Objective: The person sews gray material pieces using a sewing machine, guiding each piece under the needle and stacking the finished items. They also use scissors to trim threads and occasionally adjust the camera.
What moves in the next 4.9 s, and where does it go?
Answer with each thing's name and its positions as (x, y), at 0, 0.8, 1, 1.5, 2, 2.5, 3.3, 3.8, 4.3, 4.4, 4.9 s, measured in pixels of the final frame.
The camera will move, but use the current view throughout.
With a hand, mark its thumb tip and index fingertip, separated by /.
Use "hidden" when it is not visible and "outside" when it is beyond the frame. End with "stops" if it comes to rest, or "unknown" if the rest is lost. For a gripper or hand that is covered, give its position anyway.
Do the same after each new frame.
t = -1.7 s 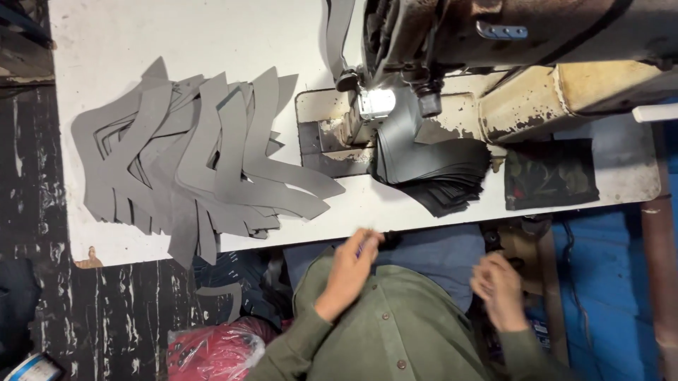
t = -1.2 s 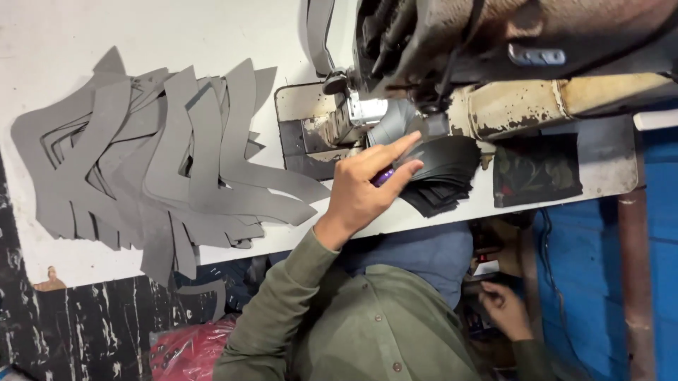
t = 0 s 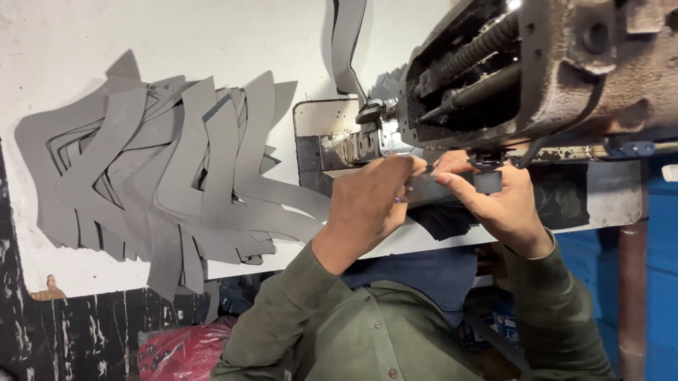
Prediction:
purple thread snips: (400, 198) (372, 187) (376, 184) (378, 188) (383, 198) (407, 232) hidden hidden (362, 174) stops
left hand: (405, 189)/(423, 165) (390, 175)/(385, 171) (393, 173)/(388, 170) (393, 177)/(387, 171) (398, 188)/(395, 179) (421, 226)/(425, 217) (419, 218)/(410, 191) (405, 206)/(434, 175) (381, 150)/(374, 147) (379, 149)/(372, 147) (377, 153)/(371, 142)
right hand: (446, 178)/(445, 175) (479, 110)/(480, 99) (474, 107)/(476, 95) (468, 102)/(471, 89) (480, 102)/(479, 101) (443, 168)/(424, 164) (425, 209)/(418, 207) (433, 197)/(427, 183) (418, 166)/(411, 166) (416, 167)/(409, 168) (413, 166)/(410, 157)

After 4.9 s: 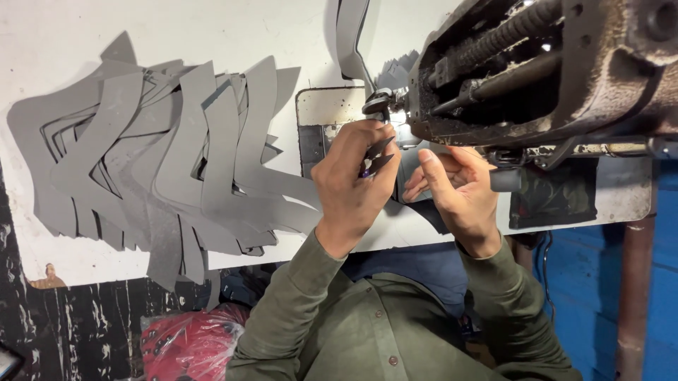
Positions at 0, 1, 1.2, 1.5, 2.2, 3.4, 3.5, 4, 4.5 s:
purple thread snips: (373, 164) (354, 145) (358, 175) (436, 181) (554, 190) (545, 190) (548, 193) stops
left hand: (390, 143)/(384, 132) (380, 135)/(371, 82) (390, 162)/(385, 120) (453, 215)/(462, 215) (506, 96)/(509, 73) (483, 266)/(495, 250) (518, 287)/(530, 277) (523, 115)/(531, 106) (521, 120)/(534, 109)
right hand: (425, 158)/(423, 149) (432, 142)/(436, 137) (452, 158)/(454, 151) (518, 252)/(513, 245) (591, 198)/(594, 186) (587, 208)/(595, 194) (595, 212)/(599, 199) (517, 277)/(507, 283) (498, 277)/(500, 282)

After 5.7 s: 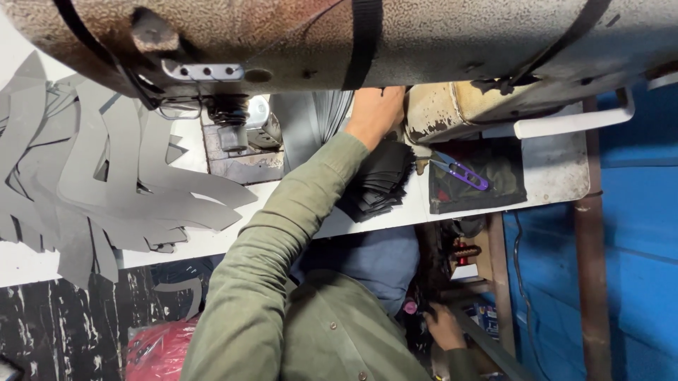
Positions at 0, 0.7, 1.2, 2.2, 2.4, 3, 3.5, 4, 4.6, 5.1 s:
curved gray piece with black backing: hidden hidden hidden (239, 25) (239, 25) (239, 25) (239, 25) (208, 56) (195, 53) (172, 45)
left hand: (396, 90)/(403, 79) (380, 89)/(371, 100) (377, 89)/(375, 81) (380, 118)/(379, 122) (387, 120)/(388, 124) (205, 215)/(197, 214) (167, 93)/(168, 71) (147, 104)/(150, 86) (159, 105)/(162, 84) (155, 97)/(159, 77)
right hand: (425, 311)/(431, 300) (389, 269)/(397, 247) (388, 268)/(395, 247) (377, 261)/(386, 241) (376, 262)/(384, 242) (335, 226)/(331, 222) (295, 217)/(287, 212) (226, 142)/(202, 119) (218, 138)/(223, 134) (247, 141)/(256, 141)

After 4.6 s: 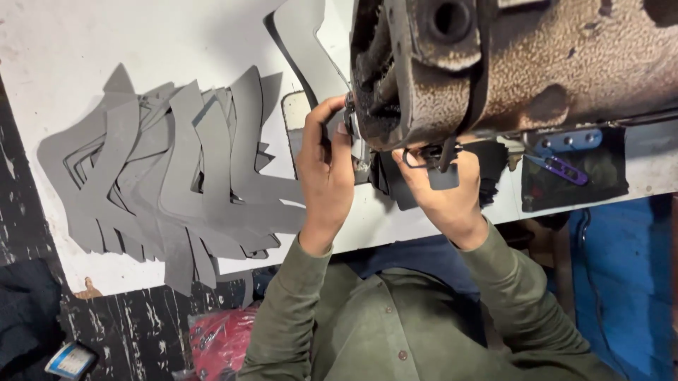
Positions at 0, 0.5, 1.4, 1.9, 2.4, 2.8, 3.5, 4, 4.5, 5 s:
curved gray piece with black backing: (304, 48) (286, 41) (312, 56) (312, 56) (312, 56) (312, 56) (312, 56) (312, 56) hidden hidden
curved gray material piece: (245, 180) (245, 180) (253, 236) (332, 280) (349, 243) (345, 241) (350, 232) (360, 199) (357, 165) (362, 167)
curved black material piece: hidden hidden (385, 213) (316, 312) (339, 182) (339, 163) (333, 170) (385, 227) (385, 192) (382, 187)
left hand: (343, 123)/(344, 100) (339, 115)/(342, 93) (219, 256)/(220, 243) (278, 251)/(298, 236) (352, 195)/(351, 158) (363, 161)/(363, 140) (368, 148)/(356, 117) (373, 209)/(354, 173) (363, 176)/(346, 149) (346, 137)/(339, 111)
right hand: (398, 158)/(402, 152) (418, 157)/(430, 158) (391, 233)/(387, 232) (340, 300)/(337, 291) (363, 269)/(357, 262) (355, 253)/(357, 252) (377, 230)/(373, 225) (393, 196)/(388, 189) (421, 176)/(408, 157) (412, 170)/(397, 158)

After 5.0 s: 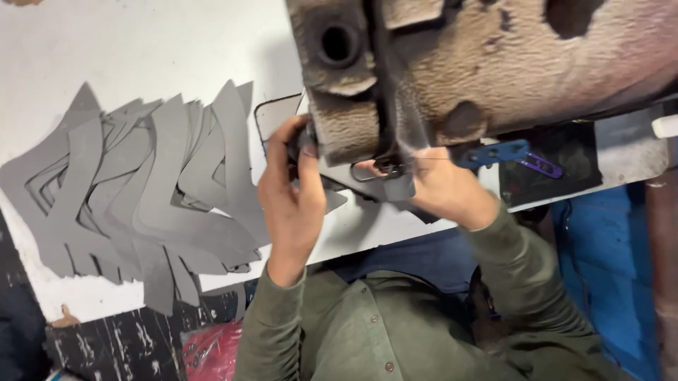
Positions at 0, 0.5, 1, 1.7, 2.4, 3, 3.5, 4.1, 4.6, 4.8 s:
curved gray material piece: (337, 173) (333, 185) (308, 112) (267, 60) (289, 59) stops
curved black material piece: (355, 192) (327, 186) (300, 180) (249, 72) hidden hidden hidden hidden hidden hidden
curved gray material piece: (240, 188) (240, 188) (240, 188) (240, 188) (255, 177) (257, 181) (255, 188) (253, 193) (211, 256) (265, 267)
curved black material piece: (392, 173) (392, 173) (392, 173) (392, 173) (392, 173) (392, 173) (392, 173) (393, 165) (396, 160) (372, 197)
left hand: (311, 146)/(303, 121) (310, 136)/(307, 106) (318, 174)/(306, 137) (316, 133)/(313, 116) (272, 175)/(242, 158) (273, 177)/(240, 162) (270, 183)/(238, 166) (258, 193)/(232, 178) (207, 258)/(206, 243) (248, 256)/(252, 250)
right hand: (380, 174)/(366, 162) (347, 182)/(357, 177) (343, 183)/(341, 182) (351, 165)/(341, 158) (435, 99)/(439, 94) (434, 94)/(440, 78) (462, 108)/(453, 115) (390, 181)/(406, 164) (418, 158)/(422, 153) (376, 208)/(373, 203)

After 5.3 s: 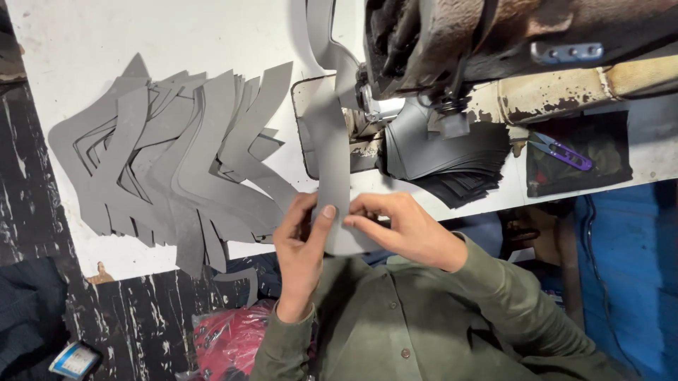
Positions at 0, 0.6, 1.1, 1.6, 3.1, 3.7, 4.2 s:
curved gray material piece: (337, 228) (375, 237) (358, 211) (358, 199) (377, 105) (374, 122) (363, 107)
curved black material piece: (355, 252) (357, 278) (335, 160) (322, 230) (374, 153) (334, 139) (331, 159)
left hand: (329, 209)/(329, 199) (361, 157)/(369, 134) (375, 127)/(369, 105) (371, 110)/(358, 84) (361, 104)/(350, 83) (360, 99)/(347, 75) (361, 132)/(352, 99)
right hand: (351, 227)/(351, 224) (387, 243)/(386, 246) (360, 221)/(361, 223) (370, 204)/(368, 203) (423, 122)/(413, 107) (381, 152)/(377, 153) (384, 142)/(380, 142)

